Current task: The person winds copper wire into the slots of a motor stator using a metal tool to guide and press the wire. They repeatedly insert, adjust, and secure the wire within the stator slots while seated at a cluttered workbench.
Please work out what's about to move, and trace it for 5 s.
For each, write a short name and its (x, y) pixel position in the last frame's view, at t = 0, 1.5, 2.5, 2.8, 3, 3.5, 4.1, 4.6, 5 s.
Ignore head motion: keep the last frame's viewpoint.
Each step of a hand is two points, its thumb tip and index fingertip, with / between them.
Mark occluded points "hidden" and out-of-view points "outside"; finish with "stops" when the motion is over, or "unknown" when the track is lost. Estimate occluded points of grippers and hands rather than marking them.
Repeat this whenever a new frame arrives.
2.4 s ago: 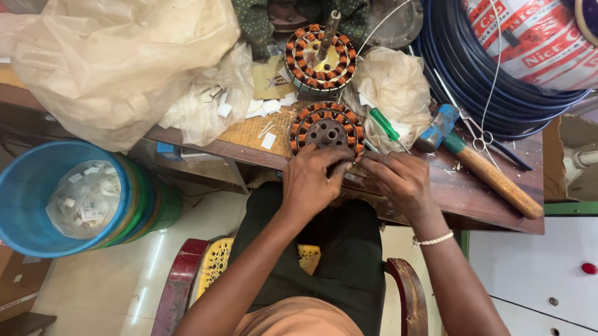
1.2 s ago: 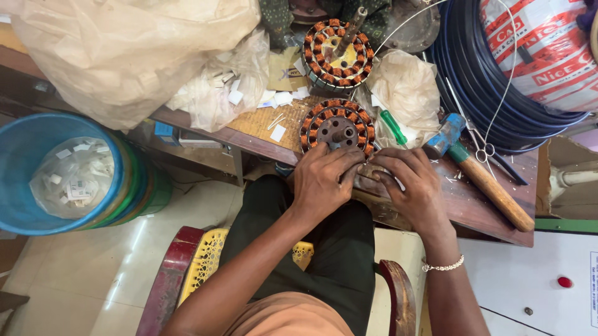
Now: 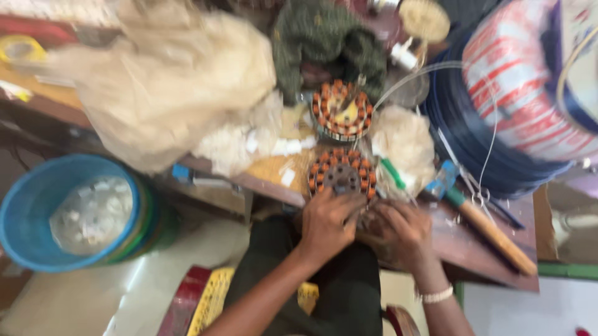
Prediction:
right hand: (373, 224)/(376, 216) (391, 209)/(388, 206) (386, 217)/(384, 206) (374, 223)/(376, 212) (376, 208)/(371, 213) (382, 217)/(376, 207) (390, 198)/(378, 208) (379, 225)/(379, 213) (379, 201)/(372, 208)

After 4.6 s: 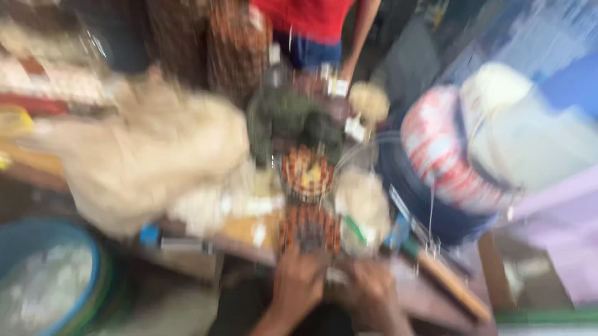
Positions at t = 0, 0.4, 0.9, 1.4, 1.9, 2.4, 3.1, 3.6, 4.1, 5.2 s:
copper-wound stator with dark hub: (309, 231) (315, 220) (312, 222) (316, 226) (318, 222) (329, 227) (321, 230) stops
steel scissors: (417, 230) (417, 230) (417, 230) (417, 230) (417, 230) (423, 210) (465, 294) outside outside (308, 267)
left hand: (325, 260)/(333, 246) (330, 253)/(335, 242) (327, 255)/(332, 245) (328, 259)/(337, 245) (328, 250)/(331, 241) (332, 224)/(323, 210) (312, 232)/(316, 216) (287, 261)/(298, 263) (283, 270)/(287, 276) (296, 276)/(295, 282)
right hand: (348, 270)/(347, 258) (349, 247)/(343, 255) (346, 264)/(345, 251) (348, 256)/(349, 253) (421, 267)/(420, 271) (425, 226)/(436, 215) (458, 307)/(457, 292) outside outside/(369, 334) (320, 276)/(316, 264)

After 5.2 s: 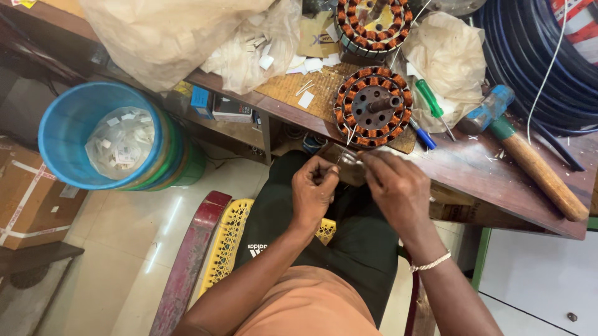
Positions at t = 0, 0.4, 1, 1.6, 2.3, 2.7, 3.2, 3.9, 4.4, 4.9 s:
steel scissors: (351, 161) (343, 176) (402, 172) (349, 167) (351, 176) (399, 161) (519, 81) hidden hidden hidden
large beige plastic bag: (173, 28) (173, 28) (173, 28) (173, 28) (173, 28) (173, 28) (173, 28) outside outside outside
left hand: (336, 170)/(335, 175) (337, 172)/(331, 179) (330, 155)/(345, 160) (337, 165)/(342, 166) (340, 170)/(340, 166) (344, 177)/(345, 172) (306, 207)/(308, 202) (191, 87)/(132, 48) (178, 31)/outside (205, 74)/outside
right hand: (364, 172)/(361, 159) (361, 176)/(358, 163) (401, 178)/(409, 170) (367, 176)/(363, 162) (371, 176)/(368, 165) (418, 168)/(417, 158) (500, 128)/(497, 125) (366, 191)/(365, 190) (295, 161)/(294, 156) (216, 96)/(204, 70)

